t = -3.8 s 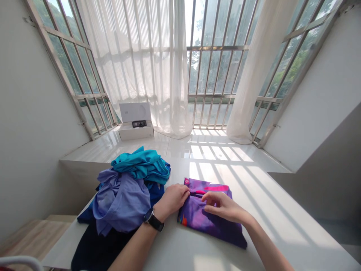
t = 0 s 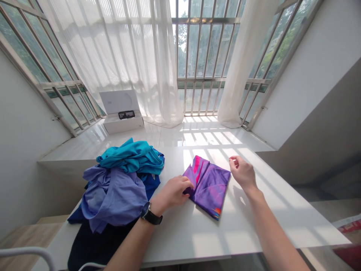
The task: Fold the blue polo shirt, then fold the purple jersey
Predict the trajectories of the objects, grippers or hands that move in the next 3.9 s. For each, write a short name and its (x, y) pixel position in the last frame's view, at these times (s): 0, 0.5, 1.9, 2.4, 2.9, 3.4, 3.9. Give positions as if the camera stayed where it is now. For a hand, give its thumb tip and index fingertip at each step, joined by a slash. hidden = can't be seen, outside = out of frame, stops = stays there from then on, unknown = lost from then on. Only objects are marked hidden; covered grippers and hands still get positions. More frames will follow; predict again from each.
folded purple and pink jersey: (208, 186) (208, 186) (200, 187) stops
left hand: (188, 193)/(193, 191) (189, 193)/(192, 193) (183, 190)/(185, 190) (178, 184)/(184, 182) (203, 182)/(202, 179) stops
right hand: (231, 160)/(229, 160) (205, 186)/(209, 184) (203, 189)/(203, 188) (207, 183)/(209, 183) (207, 180)/(208, 180) (206, 169)/(206, 169) (202, 169)/(207, 172)

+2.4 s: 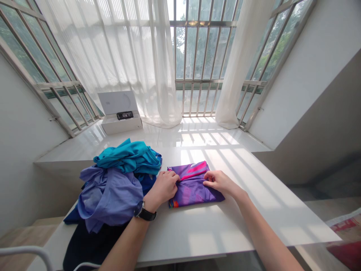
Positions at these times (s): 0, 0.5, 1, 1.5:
left hand: (174, 184)/(180, 182) (199, 182)/(198, 178) stops
right hand: (203, 182)/(205, 183) (203, 180)/(205, 180) (203, 169)/(203, 169) (199, 169)/(204, 172)

